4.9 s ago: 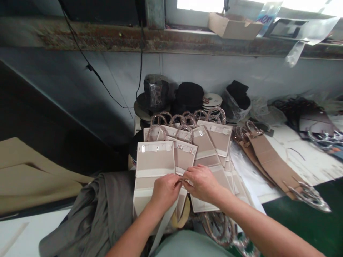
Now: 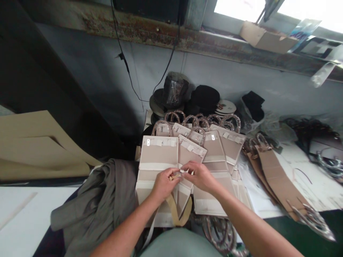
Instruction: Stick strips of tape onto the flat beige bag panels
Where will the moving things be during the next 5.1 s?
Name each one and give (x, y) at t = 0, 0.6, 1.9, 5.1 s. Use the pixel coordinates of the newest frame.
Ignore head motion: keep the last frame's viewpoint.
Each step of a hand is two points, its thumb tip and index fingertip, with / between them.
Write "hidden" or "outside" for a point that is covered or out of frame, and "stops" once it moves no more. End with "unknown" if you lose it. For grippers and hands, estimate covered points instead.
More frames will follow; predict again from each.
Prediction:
double-sided tape with yellow backing: (171, 203) (171, 206) (169, 197) (165, 244)
left hand: (180, 178)/(181, 171) (179, 178)/(183, 179) (174, 174)/(174, 165) (195, 233)/(194, 235)
right hand: (184, 173)/(182, 171) (187, 175)/(184, 176) (193, 138)/(191, 142) (191, 229)/(191, 229)

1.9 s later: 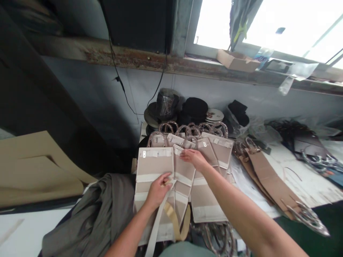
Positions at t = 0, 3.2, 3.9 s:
double-sided tape with yellow backing: (167, 208) outside (186, 205)
left hand: (171, 184)/(171, 175) (195, 242)/(194, 245) (194, 186)/(196, 189)
right hand: (186, 147)/(185, 151) (190, 238)/(191, 239) (210, 145)/(211, 150)

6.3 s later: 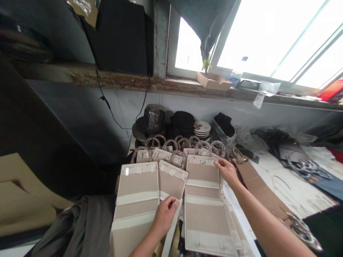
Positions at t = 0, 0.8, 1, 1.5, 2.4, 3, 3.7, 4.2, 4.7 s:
double-sided tape with yellow backing: (170, 232) (185, 242) (185, 241) (185, 241) (173, 239) (173, 244) (176, 249) (171, 252) (173, 237)
left hand: (178, 202)/(178, 209) (193, 220)/(193, 204) (193, 217)/(190, 200) (193, 213)/(194, 220) (183, 207)/(182, 211) (181, 216)/(183, 212) (188, 218)/(189, 221) (187, 217)/(188, 224) (180, 209)/(179, 214)
right hand: (215, 162)/(216, 163) (195, 210)/(189, 201) (196, 207)/(191, 204) (196, 208)/(192, 205) (201, 160)/(201, 162) (206, 161)/(205, 157) (192, 210)/(189, 212) (193, 182)/(194, 185) (192, 159)/(193, 161)

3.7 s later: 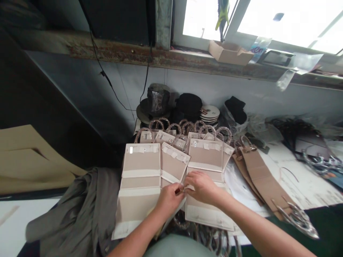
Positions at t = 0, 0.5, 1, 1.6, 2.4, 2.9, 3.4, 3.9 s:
double-sided tape with yellow backing: (170, 216) (166, 218) (169, 207) (169, 207) (73, 201) (143, 201) (134, 198) (135, 198)
left hand: (184, 194)/(185, 196) (184, 193)/(184, 198) (178, 186)/(176, 189) (178, 185)/(175, 189) unknown
right hand: (188, 188)/(186, 188) (193, 163)/(193, 166) (194, 142)/(195, 144) (195, 142)/(197, 141) (191, 204)/(190, 208) (186, 186)/(184, 187) (178, 182)/(178, 183) (179, 177)/(179, 180)

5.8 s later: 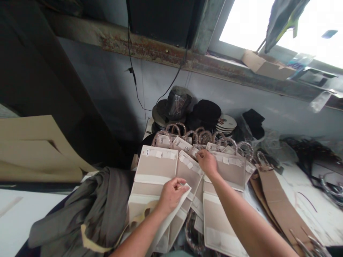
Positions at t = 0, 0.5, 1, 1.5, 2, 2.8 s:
double-sided tape with yellow backing: (150, 210) (149, 219) (154, 226) (153, 216) (161, 221) (164, 225)
left hand: (188, 187)/(186, 183) (184, 179)/(180, 175) (190, 192)/(188, 188) (187, 188)/(187, 193) (181, 181)/(181, 187) (184, 189)/(184, 192)
right hand: (198, 154)/(198, 155) (187, 186)/(184, 183) (192, 184)/(190, 180) (192, 185)/(192, 188) (188, 176)/(188, 179) (178, 143)/(178, 144)

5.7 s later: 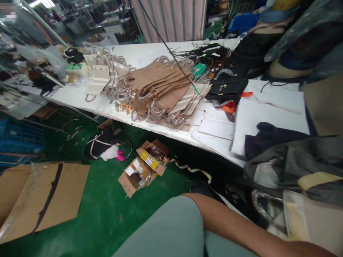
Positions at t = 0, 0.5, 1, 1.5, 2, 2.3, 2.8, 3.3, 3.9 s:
double-sided tape with yellow backing: hidden (308, 238) outside outside outside outside outside outside outside

